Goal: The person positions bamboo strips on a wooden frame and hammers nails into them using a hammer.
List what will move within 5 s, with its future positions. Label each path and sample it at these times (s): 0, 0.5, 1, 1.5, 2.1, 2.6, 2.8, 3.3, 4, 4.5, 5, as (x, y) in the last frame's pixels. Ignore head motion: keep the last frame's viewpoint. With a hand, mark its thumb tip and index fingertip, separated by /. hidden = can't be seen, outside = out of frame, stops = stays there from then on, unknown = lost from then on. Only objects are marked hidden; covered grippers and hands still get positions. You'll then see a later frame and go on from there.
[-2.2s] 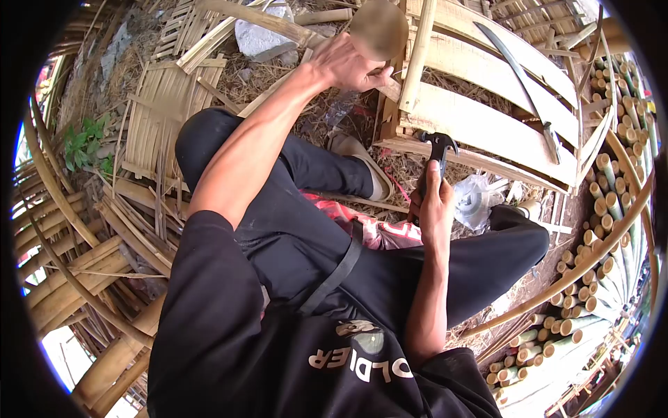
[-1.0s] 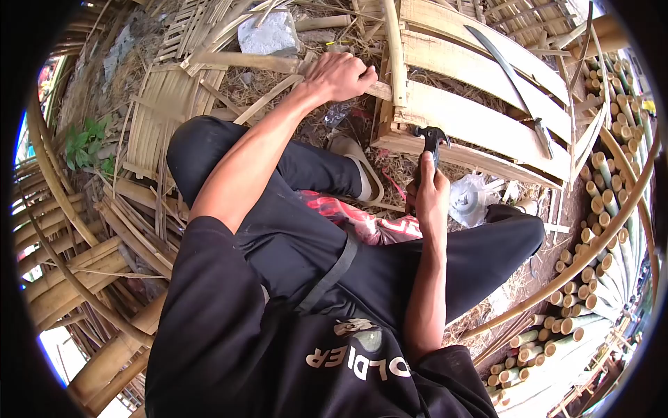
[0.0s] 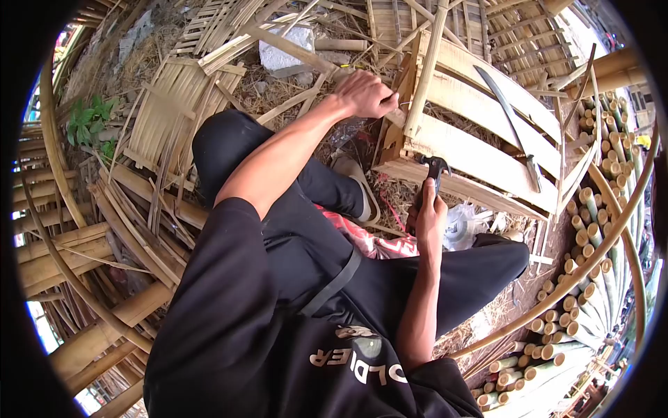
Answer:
black claw hammer: (432, 178) (432, 179) (430, 178) (430, 178) (430, 178) (429, 178) (430, 178) (430, 178) (432, 173) (432, 170) (423, 149)
bamboo strip frame: (326, 68) (321, 82) (313, 101) (313, 91) (324, 69) (325, 70) (312, 100) (315, 101) (323, 69) (310, 96) (312, 86)
left hand: (394, 97)/(370, 106) (390, 103)/(370, 109) (389, 106)/(367, 118) (390, 103)/(367, 113) (396, 99)/(369, 105) (396, 94)/(366, 103) (387, 100)/(364, 116) (384, 99)/(364, 114) (394, 88)/(367, 102) (381, 86)/(361, 103) (384, 82)/(360, 104)
right hand: (431, 180)/(424, 206) (430, 179)/(421, 206) (430, 178)/(420, 204) (428, 178)/(420, 204) (428, 178)/(420, 206) (426, 178)/(418, 205) (427, 178)/(418, 204) (427, 178)/(419, 205) (430, 175)/(421, 201) (429, 171)/(419, 197) (435, 140)/(417, 150)

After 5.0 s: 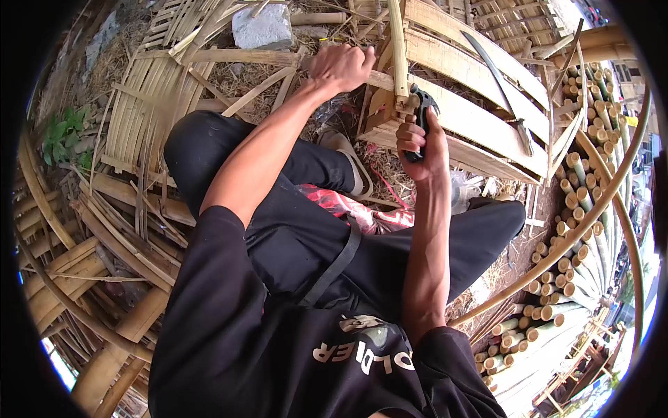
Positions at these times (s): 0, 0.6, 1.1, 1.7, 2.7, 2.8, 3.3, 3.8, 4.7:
black claw hammer: (420, 117) (422, 118) (464, 140) (492, 166) (469, 154) (469, 153) (456, 145) (444, 139) (448, 154)
bamboo strip frame: (296, 60) (300, 53) outside (415, 70) (348, 64) (351, 61) (350, 69) (346, 68) (405, 102)
left hand: (374, 51)/(349, 75) (374, 45)/(350, 70) outside (412, 54)/(389, 77) (416, 94)/(403, 89) (414, 91)/(400, 86) (414, 93)/(404, 83) (411, 88)/(396, 84) (399, 75)/(379, 72)
right hand: (432, 108)/(414, 118) (442, 108)/(424, 114) (476, 132)/(455, 143) (501, 165)/(477, 173) (469, 155)/(452, 175) (469, 155)/(451, 175) (451, 148)/(435, 168) (438, 146)/(434, 163) (450, 141)/(438, 155)

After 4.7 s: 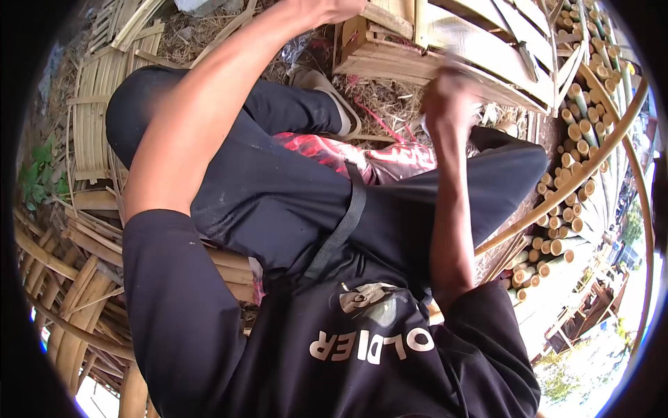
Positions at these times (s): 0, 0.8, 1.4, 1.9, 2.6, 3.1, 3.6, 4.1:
black claw hammer: (451, 73) (469, 76) (538, 120) (485, 64) (484, 95) (534, 105) (515, 100) (492, 104)
bamboo strip frame: (384, 19) outside outside outside outside outside (394, 74) (381, 90)
left hand: outside outside outside outside outside (400, 43)/(362, 39) (442, 41)/(400, 9) outside
right hand: (453, 56)/(436, 76) (487, 78)/(454, 87) (544, 141)/(496, 103) (500, 70)/(464, 98) (501, 96)/(470, 110) (524, 86)/(502, 77) (491, 77)/(491, 96) (461, 88)/(465, 109)

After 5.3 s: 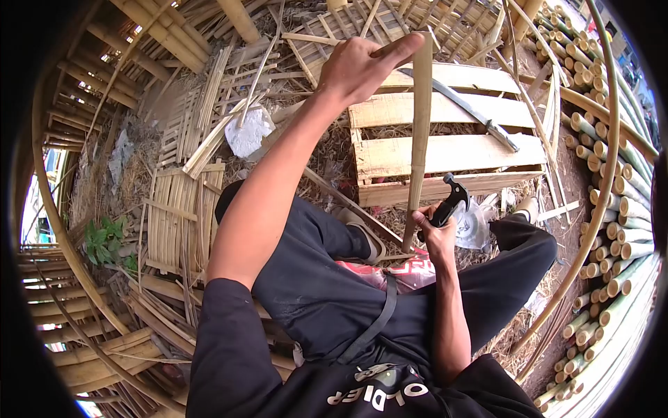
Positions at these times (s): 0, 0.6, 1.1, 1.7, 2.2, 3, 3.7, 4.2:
black claw hammer: (447, 206) (462, 199) (453, 191) (448, 179) (448, 176) (484, 238) (472, 227) (476, 233)
bamboo strip frame: (420, 146) (376, 130) (367, 174) (363, 166) (353, 90) (364, 165) (372, 167) (369, 167)
left hand: (415, 53)/(366, 81) (467, 110)/(412, 75) (419, 184)/(399, 144) (413, 171)/(398, 136) (413, 169)/(404, 113) (410, 166)/(409, 159) (407, 167)/(379, 104) (410, 166)/(378, 104)
right hand: (414, 213)/(429, 223) (442, 194)/(444, 213) (435, 181)/(429, 186) (424, 169)/(424, 181) (423, 166)/(426, 181) (469, 237)/(466, 243) (459, 231)/(469, 235) (464, 230)/(470, 237)

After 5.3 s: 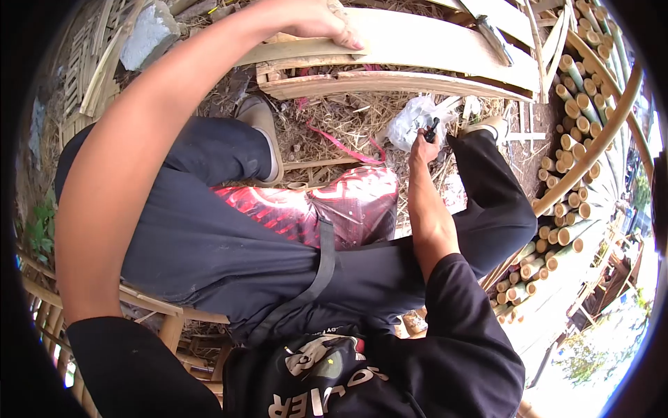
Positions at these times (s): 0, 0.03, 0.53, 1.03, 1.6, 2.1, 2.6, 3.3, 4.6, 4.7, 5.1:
black claw hammer: (430, 132) (431, 132) (450, 137) (410, 80) (399, 67) (398, 69) (405, 48) stops
bamboo strip frame: (282, 49) (280, 48) (290, 50) (304, 52) (305, 49) (304, 50) (235, 58) (210, 66) stops
right hand: (422, 128)/(425, 131) (422, 128)/(425, 130) (437, 127)/(439, 131) (389, 65)/(383, 75) (386, 42)/(380, 50) (383, 39)/(380, 48) (376, 39)/(375, 52) (378, 38)/(375, 52) (377, 34)/(373, 49) (376, 39)/(374, 54) (377, 39)/(377, 54)

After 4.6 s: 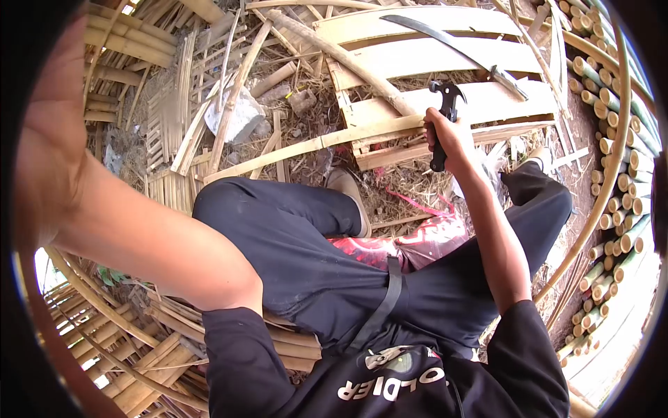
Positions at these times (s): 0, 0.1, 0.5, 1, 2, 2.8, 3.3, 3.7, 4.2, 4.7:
black claw hammer: (445, 115) (445, 116) (445, 116) (442, 113) (442, 121) (441, 122) (443, 121) (445, 121) (454, 132) (458, 147)
right hand: (426, 110)/(427, 122) (427, 114)/(428, 125) (427, 114)/(429, 124) (424, 109)/(426, 122) (423, 113)/(423, 120) (423, 109)/(426, 118) (426, 110)/(427, 119) (429, 109)/(430, 119) (439, 119)/(439, 131) (462, 123)/(442, 144)

